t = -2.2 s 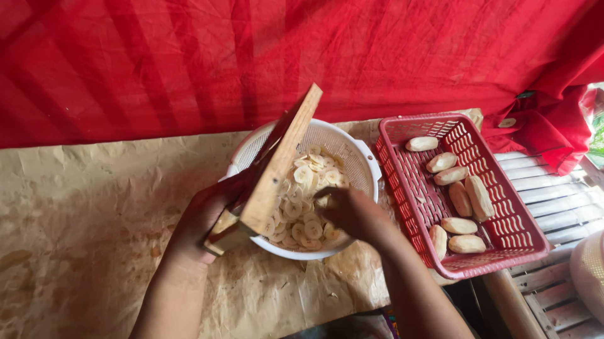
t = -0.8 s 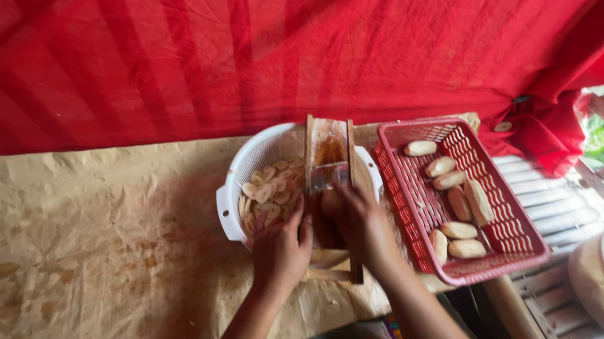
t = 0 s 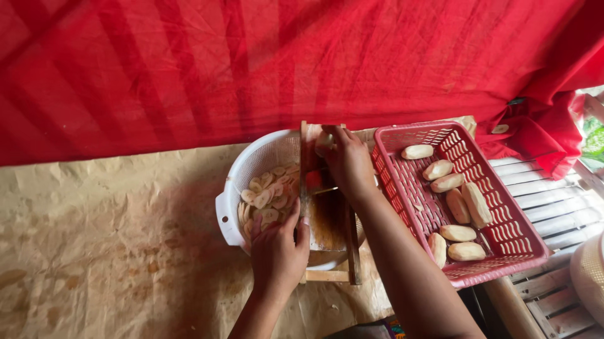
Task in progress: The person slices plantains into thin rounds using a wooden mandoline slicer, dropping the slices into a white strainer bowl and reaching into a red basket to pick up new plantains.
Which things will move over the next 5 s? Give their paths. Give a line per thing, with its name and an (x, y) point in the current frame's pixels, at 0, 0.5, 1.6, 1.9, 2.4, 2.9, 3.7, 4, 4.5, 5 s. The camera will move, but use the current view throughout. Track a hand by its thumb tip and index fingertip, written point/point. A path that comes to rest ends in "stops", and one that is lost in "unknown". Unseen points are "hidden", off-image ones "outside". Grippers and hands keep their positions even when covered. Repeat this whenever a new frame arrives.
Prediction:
peeled plantain: (326, 144) (328, 150) (326, 163) (328, 197) (327, 167) (331, 145) (327, 200) (328, 166) (324, 192) (320, 222)
right hand: (320, 148)/(325, 125) (330, 159)/(331, 135) (321, 174)/(326, 150) (331, 208)/(329, 187) (332, 173)/(328, 150) (330, 150)/(331, 130) (331, 207)/(332, 193) (322, 166)/(324, 152) (314, 211)/(314, 191) (321, 234)/(317, 216)

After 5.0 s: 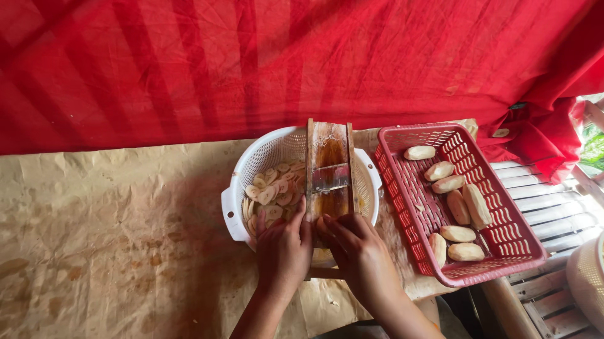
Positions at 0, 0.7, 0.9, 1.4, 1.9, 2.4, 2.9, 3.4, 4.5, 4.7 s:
peeled plantain: (326, 222) (333, 178) (334, 157) (333, 150) (334, 176) (332, 185) (329, 194) (326, 203) (330, 198) (334, 178)
right hand: (326, 234)/(323, 216) (329, 183)/(329, 175) (330, 160)/(331, 154) (330, 153)/(329, 146) (334, 179)/(330, 174) (327, 212)/(323, 200) (323, 230)/(318, 213) (330, 214)/(323, 202) (331, 199)/(329, 186) (336, 181)/(332, 166)

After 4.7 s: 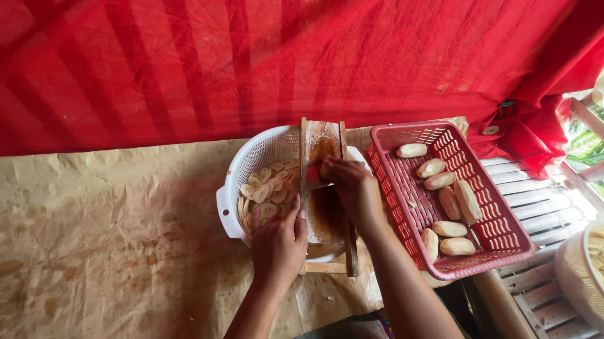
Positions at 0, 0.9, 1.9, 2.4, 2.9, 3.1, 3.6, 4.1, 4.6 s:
peeled plantain: (327, 172) (326, 165) (326, 187) (336, 170) (319, 187) (324, 169) (315, 199) (319, 188) hidden
right hand: (328, 175)/(325, 160) (327, 169)/(324, 157) (325, 195)/(327, 183) (335, 169)/(337, 157) (316, 192)/(321, 181) (322, 169)/(326, 160) (315, 204)/(317, 190) (317, 190)/(321, 179) (324, 200)/(329, 189)

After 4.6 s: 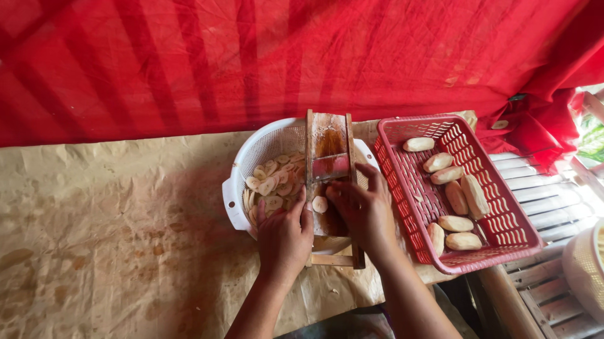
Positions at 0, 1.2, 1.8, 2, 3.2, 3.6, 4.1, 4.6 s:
wooden mandoline slicer: (331, 187) (333, 187) (336, 183) (335, 185) (328, 176) stops
round plantain slice: (320, 204) (320, 204) (338, 185) (344, 178) (309, 218) hidden hidden hidden
left hand: (308, 208)/(305, 189) (311, 209)/(308, 191) (346, 201)/(339, 172) (347, 204)/(343, 180) (314, 226)/(309, 206) (316, 212)/(305, 198) (306, 211)/(296, 180) (305, 213)/(293, 182)
right hand: (332, 196)/(337, 186) (346, 173)/(348, 162) (361, 181)/(360, 173) (358, 184)/(357, 176) (326, 210)/(331, 196) (324, 222)/(326, 206) (326, 176)/(330, 162) (329, 165)/(331, 152)

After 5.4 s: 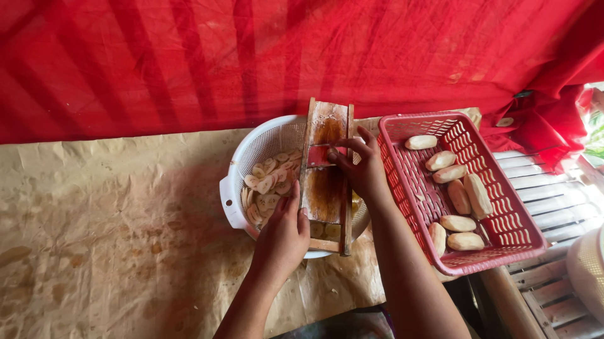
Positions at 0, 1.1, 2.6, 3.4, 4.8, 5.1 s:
wooden mandoline slicer: (327, 175) (332, 177) (330, 186) (296, 174) (301, 178) (303, 177)
peeled plantain: (437, 238) (437, 238) (437, 238) (437, 238) (312, 140) (321, 198)
left hand: (304, 211)/(292, 179) (308, 213)/(298, 181) (300, 212)/(298, 183) (275, 215)/(263, 187) (284, 192)/(267, 168) (286, 195)/(267, 164)
right hand: (329, 156)/(335, 141) (335, 179)/(338, 167) (353, 101)/(355, 99) (444, 224)/(446, 214) (309, 138)/(311, 125) (325, 215)/(320, 196)

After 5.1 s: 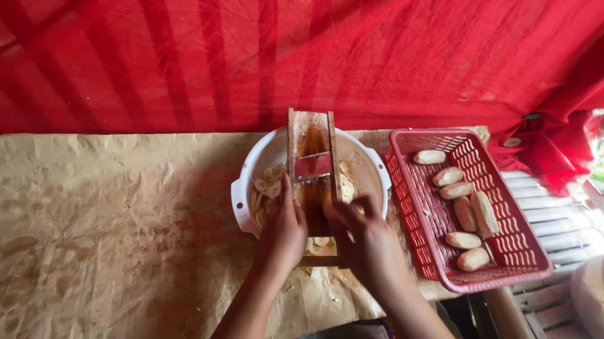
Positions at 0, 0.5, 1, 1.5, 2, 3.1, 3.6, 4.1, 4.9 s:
peeled plantain: (332, 207) (329, 211) (327, 188) (322, 155) (316, 139) (316, 134) (315, 147) (312, 194) (314, 141)
right hand: (336, 224)/(332, 206) (328, 220)/(324, 198) (327, 198)/(322, 178) (319, 160)/(317, 150) (315, 135)/(314, 132) (314, 138)/(317, 130) (312, 153)/(318, 146) (312, 214)/(306, 190) (312, 144)/(308, 135)

